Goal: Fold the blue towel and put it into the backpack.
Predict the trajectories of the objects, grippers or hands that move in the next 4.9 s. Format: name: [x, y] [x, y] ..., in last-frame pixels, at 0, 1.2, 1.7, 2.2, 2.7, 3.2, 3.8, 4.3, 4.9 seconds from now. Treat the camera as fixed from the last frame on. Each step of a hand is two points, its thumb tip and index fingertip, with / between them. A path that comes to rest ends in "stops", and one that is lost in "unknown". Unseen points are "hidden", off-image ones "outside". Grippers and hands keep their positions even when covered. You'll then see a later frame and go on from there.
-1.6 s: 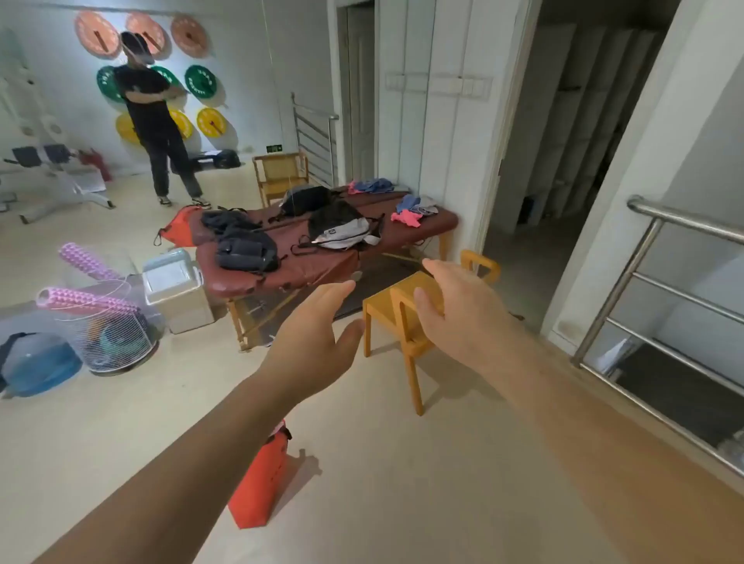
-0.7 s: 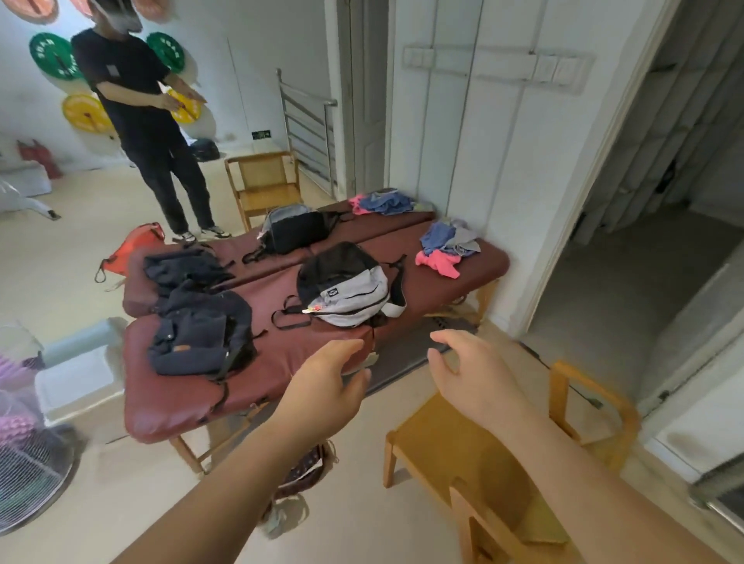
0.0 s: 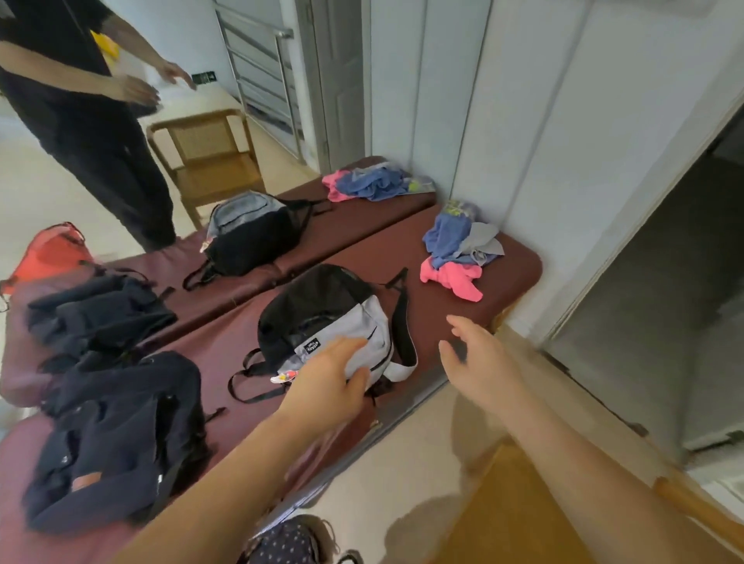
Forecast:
blue towel: [448, 236] [448, 236] [449, 236] [443, 245] [431, 309] [411, 303] [437, 323] [440, 305] [433, 306]
left hand: [363, 369]/[361, 342] [459, 230]/[457, 229] [447, 252]/[446, 251] [450, 244]/[448, 246] [435, 278]/[437, 277] [392, 273]/[397, 269] [438, 290]/[438, 287] [449, 317]/[443, 312] [416, 307]/[410, 313]
right hand: [443, 344]/[447, 319] [475, 223]/[475, 224] [456, 238]/[461, 242] [452, 248]/[443, 240] [449, 300]/[456, 291] [441, 278]/[438, 285] [442, 299]/[434, 292] [446, 267]/[447, 277] [489, 227]/[489, 238]

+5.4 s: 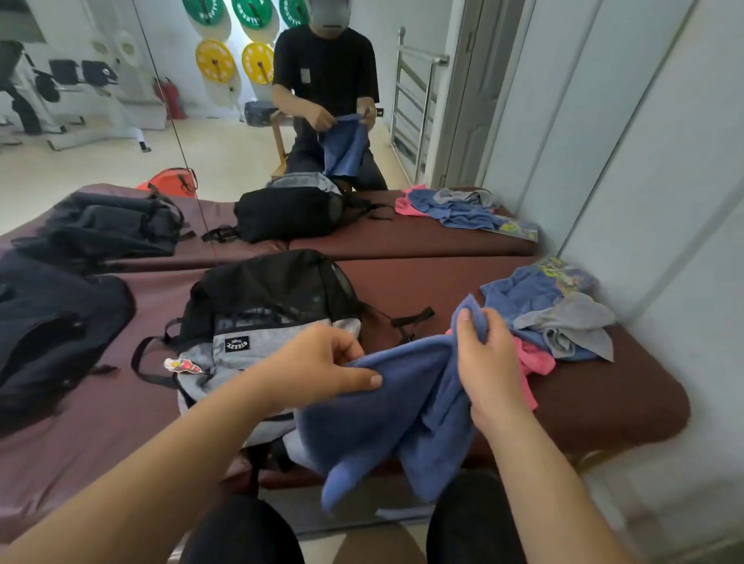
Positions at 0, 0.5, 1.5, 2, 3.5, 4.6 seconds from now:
blue towel: [395, 407] [410, 362] [374, 465] [377, 464] [360, 383] [368, 382]
left hand: [376, 379]/[357, 377] [334, 321]/[320, 361] [371, 401]/[379, 385] [381, 400]/[397, 385] [282, 296]/[301, 293] [287, 315]/[310, 313]
right hand: [464, 309]/[458, 331] [511, 284]/[504, 308] [390, 399]/[381, 388] [409, 382]/[383, 385] [476, 345]/[470, 341] [476, 345]/[480, 339]

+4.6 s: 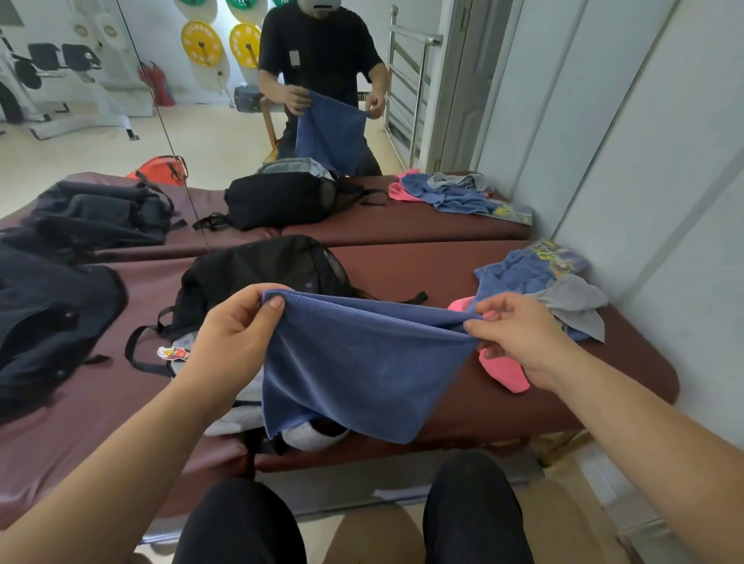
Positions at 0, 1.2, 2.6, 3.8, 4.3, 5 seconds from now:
blue towel: [358, 363] [461, 282] [447, 364] [384, 358] [411, 387] [397, 396]
pink towel: [498, 361] [498, 361] [522, 331] [558, 330] stops
left hand: [274, 297]/[297, 295] [388, 236]/[399, 244] [413, 353]/[415, 357] [340, 348]/[345, 351] [356, 402]/[368, 403] [327, 369]/[329, 379]
right hand: [466, 325]/[470, 320] [559, 228]/[551, 245] [522, 326]/[529, 313] [427, 432]/[418, 411] [495, 443]/[487, 441] [447, 358]/[445, 369]

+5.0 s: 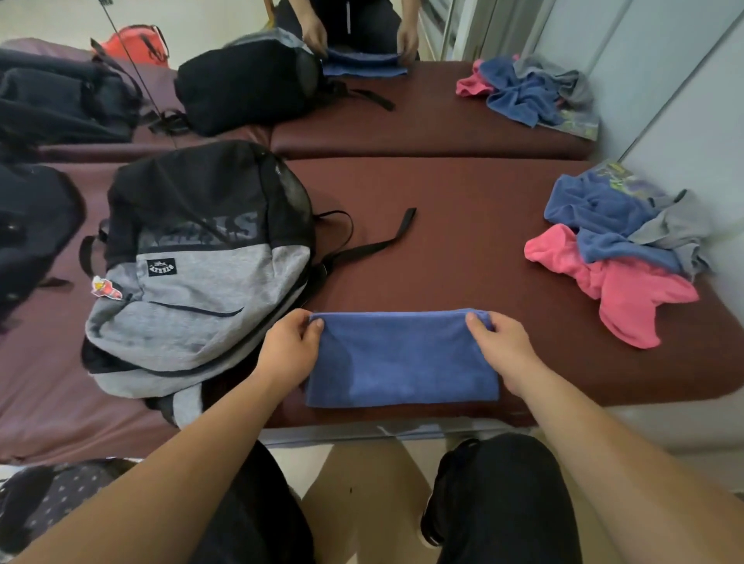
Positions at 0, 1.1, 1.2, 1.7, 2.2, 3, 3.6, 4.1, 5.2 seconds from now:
blue towel: [401, 358] [415, 334] [422, 343] [417, 334] [400, 328] [397, 324] [393, 323] [393, 323] [389, 340]
left hand: [316, 320]/[318, 332] [366, 256]/[361, 233] [384, 262]/[383, 238] [406, 410]/[414, 357] [369, 422]/[381, 395] [366, 370]/[363, 374] [362, 373]/[368, 373] [368, 378]/[378, 369] [372, 359]/[362, 359]
right hand: [469, 315]/[465, 328] [473, 346]/[487, 337] [472, 364]/[480, 360] [464, 375]/[471, 379] [408, 440]/[407, 394] [421, 370]/[428, 376] [418, 367]/[426, 367] [415, 386]/[418, 373] [419, 347]/[428, 358]

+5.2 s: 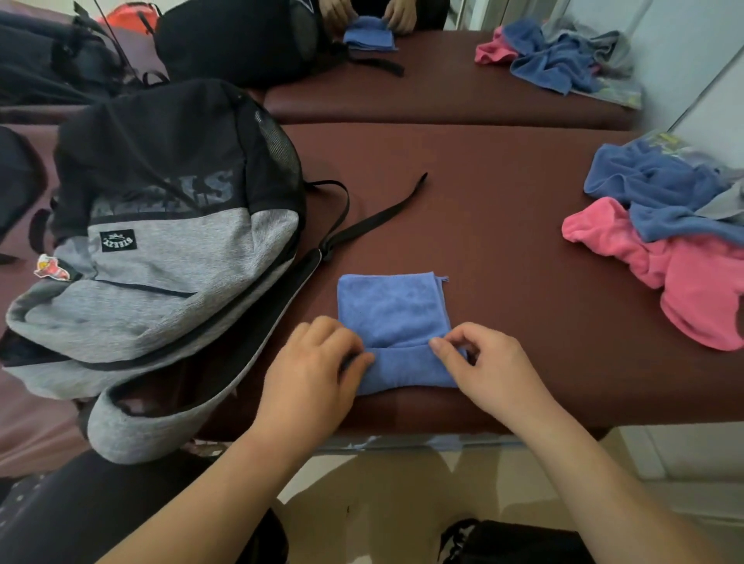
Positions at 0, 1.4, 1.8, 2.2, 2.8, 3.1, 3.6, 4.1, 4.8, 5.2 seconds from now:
blue towel: [395, 333] [396, 338] [394, 335] [354, 338] [78, 308] [63, 333] [151, 308] [260, 285] [272, 231] [292, 177]
black and gray backpack: [163, 238] [163, 238] [163, 238] [163, 238] [163, 238] [177, 233] [188, 274] [207, 291] [247, 272] [259, 232]
left hand: [372, 356]/[360, 356] [374, 352]/[367, 332] [370, 357]/[371, 350] [335, 364]/[304, 366] [60, 303]/[28, 331] [31, 340]/outside [140, 303]/[104, 313] [263, 294]/[247, 284] [262, 253]/[204, 198] [282, 186]/[270, 171]
right hand: [435, 343]/[446, 357] [429, 309]/[438, 326] [403, 304]/[423, 294] [348, 276]/[373, 267] [146, 361]/[151, 305] [194, 284]/[207, 299] [147, 75]/[159, 75] [186, 169]/[184, 148] [307, 185]/[323, 175] [316, 143]/[322, 132]

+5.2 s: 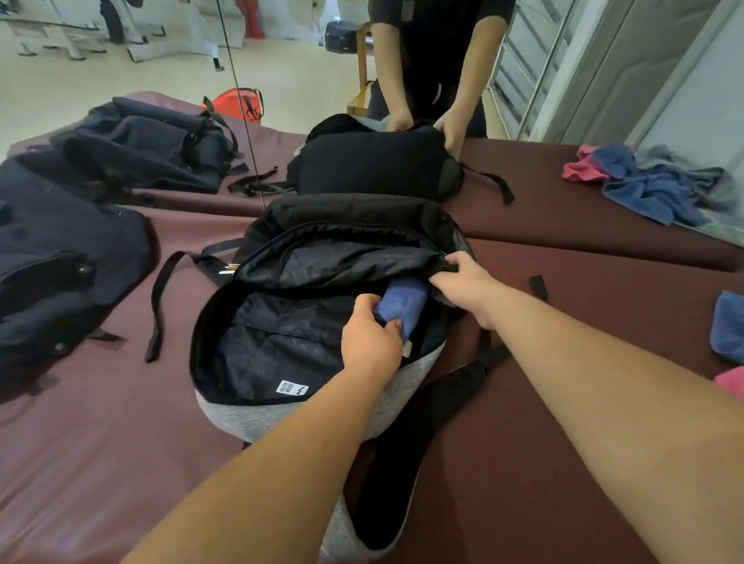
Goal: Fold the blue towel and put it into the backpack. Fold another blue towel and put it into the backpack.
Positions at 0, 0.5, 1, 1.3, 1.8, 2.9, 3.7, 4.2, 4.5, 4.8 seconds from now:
blue towel: [402, 306] [401, 325] [401, 325] [401, 325] [401, 325] [401, 325] [401, 325] hidden hidden hidden
blue towel: [729, 326] [729, 326] [729, 326] [729, 326] outside [527, 405] [536, 426] [520, 485] [527, 436] [522, 470]
black and gray backpack: [328, 314] [331, 306] [307, 282] stops
left hand: [395, 318]/[382, 298] [373, 355]/[367, 333] [569, 466]/[555, 430] [670, 492]/[656, 455] [684, 494]/[675, 457] [668, 532]/[660, 529] outside unknown
right hand: [432, 277]/[436, 262] [439, 286]/[435, 278] [581, 425]/[580, 435] outside outside outside outside outside outside outside

